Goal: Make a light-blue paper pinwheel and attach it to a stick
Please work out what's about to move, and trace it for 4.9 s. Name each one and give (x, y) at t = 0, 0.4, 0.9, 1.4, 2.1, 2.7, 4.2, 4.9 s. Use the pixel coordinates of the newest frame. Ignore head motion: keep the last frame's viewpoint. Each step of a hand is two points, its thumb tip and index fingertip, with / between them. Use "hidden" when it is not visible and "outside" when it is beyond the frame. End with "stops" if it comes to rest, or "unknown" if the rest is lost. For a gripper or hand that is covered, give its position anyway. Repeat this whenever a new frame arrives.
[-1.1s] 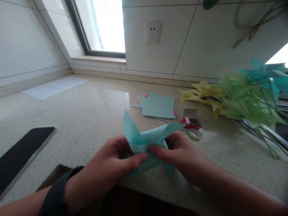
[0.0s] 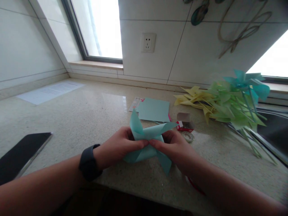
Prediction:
light-blue paper pinwheel: (148, 142) (149, 142) (159, 132) (153, 137) (145, 135) (144, 135) (149, 137) (149, 136)
left hand: (152, 143)/(155, 139) (151, 143)/(156, 139) (145, 143)/(140, 138) (146, 138)/(153, 145) (144, 136)/(150, 137) (146, 136)/(151, 133) (148, 137)/(151, 136) (148, 136)/(152, 132)
right hand: (148, 141)/(147, 141) (148, 142)/(147, 143) (169, 139)/(166, 138) (163, 142)/(158, 141) (156, 145)/(148, 141) (154, 152)/(151, 146) (149, 139)/(149, 137) (150, 138)/(150, 138)

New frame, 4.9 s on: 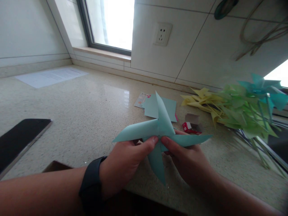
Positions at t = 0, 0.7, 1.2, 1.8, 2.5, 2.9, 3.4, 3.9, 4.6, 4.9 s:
light-blue paper pinwheel: (160, 136) (159, 136) (160, 136) (161, 137) (161, 137) (161, 137) (178, 125) (196, 115) (217, 104) (213, 103)
left hand: (160, 135)/(162, 131) (161, 136)/(162, 133) (160, 135)/(162, 134) (162, 137)/(162, 136) (161, 137)/(162, 136) (162, 137)/(162, 132) (171, 147)/(168, 145) (160, 166)/(165, 159) (169, 130)/(176, 131) (173, 130)/(172, 127)
right hand: (161, 138)/(159, 137) (160, 138)/(158, 135) (161, 138)/(158, 135) (161, 137)/(158, 135) (162, 137)/(159, 136) (161, 137)/(159, 136) (174, 126)/(173, 129) unknown

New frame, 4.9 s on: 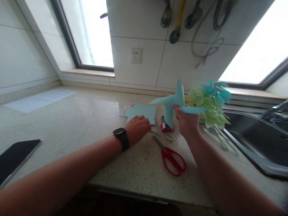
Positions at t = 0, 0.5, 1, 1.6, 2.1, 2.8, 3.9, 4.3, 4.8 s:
light-blue paper pinwheel: (175, 105) (176, 104) (175, 106) (174, 106) (174, 106) (173, 106) (172, 107) (164, 113) (154, 123)
thin light-blue stick: (152, 131) (133, 126) (133, 132) (135, 133) (135, 133) (136, 133) (140, 142) (136, 137) (135, 135)
left hand: (151, 131)/(150, 129) (139, 117)/(139, 117) (132, 119)/(133, 120) (133, 121)/(134, 121) (132, 120)/(133, 121) (131, 121)/(133, 121) (142, 146)/(143, 147) (141, 137)/(144, 136) (140, 134)/(143, 133)
right hand: (175, 106)/(178, 110) (176, 105)/(180, 109) (174, 106)/(179, 110) (173, 107)/(179, 111) (173, 106)/(179, 110) (173, 107)/(179, 111) (171, 108)/(177, 111) (163, 113)/(166, 117) (152, 127)/(153, 128)

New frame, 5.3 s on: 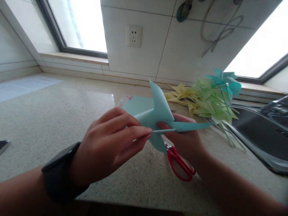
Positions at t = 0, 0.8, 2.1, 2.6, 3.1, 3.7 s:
light-blue paper pinwheel: (161, 121) (166, 130) (169, 134) (167, 137) (167, 132) (162, 125)
thin light-blue stick: (134, 133) (132, 130) hidden (132, 131) (132, 132) (127, 130)
left hand: (146, 137)/(151, 133) (140, 137)/(150, 135) unknown
right hand: (158, 125)/(160, 129) (161, 137)/(166, 138) (167, 141)/(169, 141) (166, 145)/(165, 139) (164, 137)/(166, 140) (158, 129)/(157, 129)

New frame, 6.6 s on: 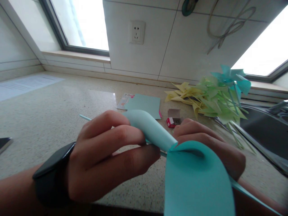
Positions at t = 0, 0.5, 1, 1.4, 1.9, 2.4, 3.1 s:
light-blue paper pinwheel: (172, 151) (171, 150) (168, 143) (165, 141) (163, 140) (164, 135) (159, 131)
thin light-blue stick: hidden hidden (135, 136) (136, 137) (134, 136) (132, 135) (127, 133)

